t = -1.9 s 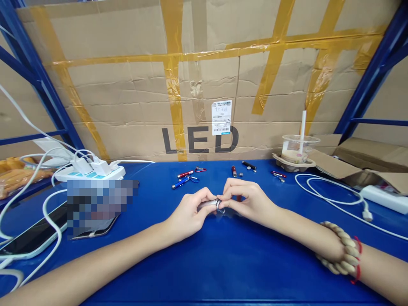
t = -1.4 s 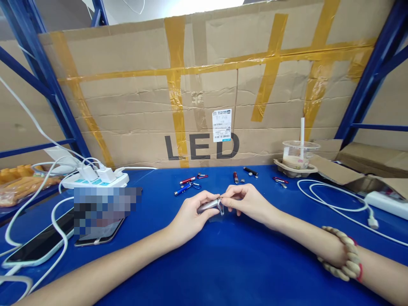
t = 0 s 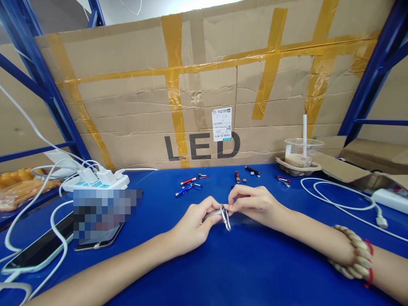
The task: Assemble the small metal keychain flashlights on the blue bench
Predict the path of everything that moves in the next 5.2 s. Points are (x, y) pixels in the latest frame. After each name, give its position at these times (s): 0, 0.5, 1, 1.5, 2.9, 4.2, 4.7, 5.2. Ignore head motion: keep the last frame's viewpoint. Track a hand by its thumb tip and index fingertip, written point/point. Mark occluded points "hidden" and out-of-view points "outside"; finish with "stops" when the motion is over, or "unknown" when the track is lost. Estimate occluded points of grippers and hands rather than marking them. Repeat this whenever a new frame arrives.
silver flashlight body: (214, 213) (213, 215) (212, 205) (207, 201) (214, 215) (217, 209) (210, 201) (213, 205)
flashlight end cap with silver carabiner: (226, 217) (223, 212) (220, 199) (216, 198) (223, 219) (227, 218) (218, 203) (221, 205)
left hand: (223, 213)/(224, 216) (222, 214)/(221, 219) (219, 205)/(224, 209) (212, 200)/(220, 204) (221, 213)/(225, 217) (219, 207)/(225, 210) (219, 200)/(221, 202) (220, 202)/(219, 202)
right hand: (233, 207)/(231, 214) (226, 214)/(230, 215) (219, 204)/(227, 208) (219, 205)/(215, 194) (229, 211)/(227, 218) (222, 208)/(206, 192) stops

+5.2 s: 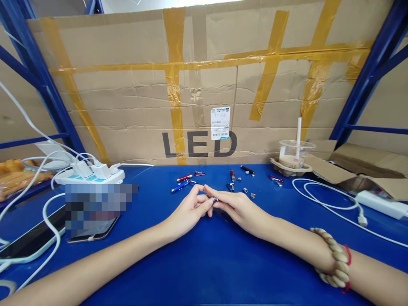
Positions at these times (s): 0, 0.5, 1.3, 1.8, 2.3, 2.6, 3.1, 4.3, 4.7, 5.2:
silver flashlight body: (208, 201) (208, 204) (205, 203) (211, 208) (206, 203) (200, 197) (200, 199) (200, 200) (202, 198) (209, 204)
flashlight end cap with silver carabiner: (215, 201) (217, 202) (216, 198) (219, 209) (215, 202) (225, 209) (227, 204) (219, 208) (219, 200) (220, 205)
left hand: (215, 198)/(213, 199) (218, 202)/(211, 204) (218, 205)/(212, 199) (214, 198)/(215, 203) (214, 200)/(217, 195) (209, 195)/(209, 187) (208, 197)/(210, 190) (209, 199)/(211, 193) (211, 197)/(213, 195) (215, 203)/(215, 205)
right hand: (216, 204)/(201, 185) (215, 205)/(203, 182) (216, 204)/(210, 176) (213, 211)/(210, 179) (212, 210)/(207, 179) (214, 217)/(212, 198) (214, 208)/(213, 209) (215, 209)/(213, 211) (218, 193)/(216, 198) (220, 205)/(220, 205)

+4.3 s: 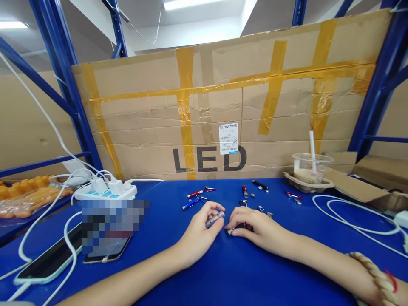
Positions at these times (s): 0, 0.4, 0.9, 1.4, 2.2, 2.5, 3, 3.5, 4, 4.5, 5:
silver flashlight body: (214, 219) (216, 218) (224, 224) (220, 219) (229, 229) (229, 234) (223, 220) (222, 224) (229, 223) (225, 224) (224, 221)
flashlight end cap with silver carabiner: (235, 229) (234, 220) (236, 226) (237, 220) (242, 240) (244, 247) (237, 231) (232, 223) (239, 225) (237, 221) (235, 218)
left hand: (223, 218)/(225, 212) (226, 217)/(227, 214) (230, 223)/(230, 226) (228, 216)/(228, 217) (233, 231)/(244, 226) (234, 234)/(246, 232) (228, 220)/(235, 219) (225, 224)/(224, 217) (224, 232)/(228, 221) (228, 231)/(231, 221) (227, 224)/(227, 215)
right hand: (230, 230)/(228, 232) (232, 212)/(231, 217) (235, 226)/(236, 226) (234, 212)/(233, 216) (236, 232)/(235, 216) (237, 237)/(230, 218) (230, 216)/(219, 203) (220, 222)/(215, 200) (218, 223)/(211, 213) (222, 218)/(213, 210) (234, 205)/(220, 200)

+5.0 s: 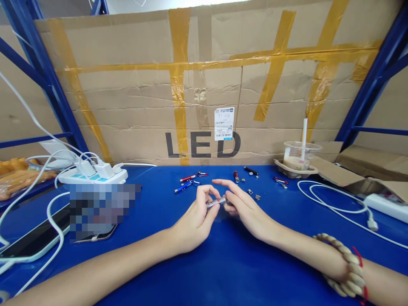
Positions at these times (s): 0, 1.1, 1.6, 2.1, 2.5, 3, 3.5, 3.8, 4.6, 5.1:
silver flashlight body: (215, 202) (220, 210) (213, 202) (214, 204) (205, 194) (202, 194) (209, 199) (209, 200) (217, 208) (218, 210)
flashlight end cap with silver carabiner: (225, 200) (233, 209) (228, 210) (228, 213) (222, 205) (221, 206) (220, 195) (224, 199) (227, 215) (225, 216)
left hand: (217, 204)/(218, 197) (224, 211)/(229, 207) (225, 213)/(217, 211) (223, 212)/(216, 211) (216, 201)/(213, 200) (216, 201)/(212, 199) (215, 197)/(217, 201) (216, 199)/(222, 201) (221, 208)/(229, 213) (222, 211)/(234, 210)
right hand: (225, 188)/(212, 183) (231, 180)/(220, 176) (221, 188)/(214, 181) (221, 190)/(211, 183) (215, 196)/(208, 194) (216, 198)/(213, 197) (224, 193)/(220, 192) (223, 197)/(220, 196) (224, 212)/(225, 203) (224, 213)/(221, 185)

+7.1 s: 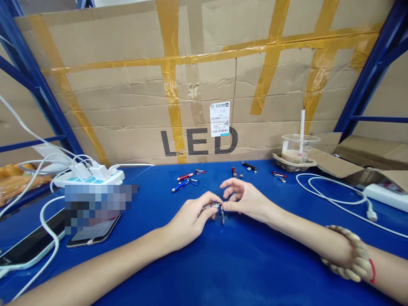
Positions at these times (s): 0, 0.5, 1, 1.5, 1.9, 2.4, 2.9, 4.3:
silver flashlight body: (213, 206) (212, 202) (216, 205) (221, 207) (220, 204) (218, 195) stops
flashlight end cap with silver carabiner: (222, 213) (222, 214) (226, 210) (230, 207) (233, 201) (236, 192) stops
left hand: (216, 207)/(221, 207) (215, 201)/(220, 202) (215, 206)/(220, 206) (213, 214)/(219, 199) (215, 219)/(219, 198) (201, 188)/(200, 183) (202, 188)/(203, 187) (200, 183)/(202, 186)
right hand: (218, 207)/(220, 189) (216, 193)/(205, 186) (212, 198)/(204, 185) (207, 204)/(213, 223) (210, 196)/(212, 213) (215, 188)/(215, 200) stops

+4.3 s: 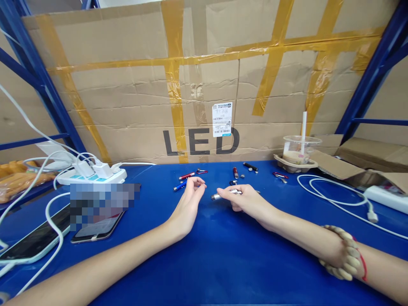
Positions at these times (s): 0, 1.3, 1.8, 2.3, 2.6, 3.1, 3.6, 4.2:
silver flashlight body: (221, 196) (221, 195) (221, 193) (218, 202) (217, 199) (216, 202) hidden hidden
flashlight end cap with silver carabiner: (238, 192) (238, 192) (239, 191) (232, 198) (227, 203) (227, 198) (210, 185) (210, 185)
left hand: (203, 182)/(205, 185) (200, 182)/(204, 185) (193, 178)/(201, 183) (217, 194)/(214, 198) (212, 195)/(212, 193) (220, 209)/(225, 201) (199, 203)/(220, 202) (196, 191)/(206, 190)
right hand: (216, 190)/(218, 199) (218, 186)/(222, 199) (219, 185)/(225, 197) (217, 189)/(220, 208) (216, 202)/(209, 194) (220, 204)/(217, 192) (241, 173)/(235, 167) (233, 182)/(229, 178)

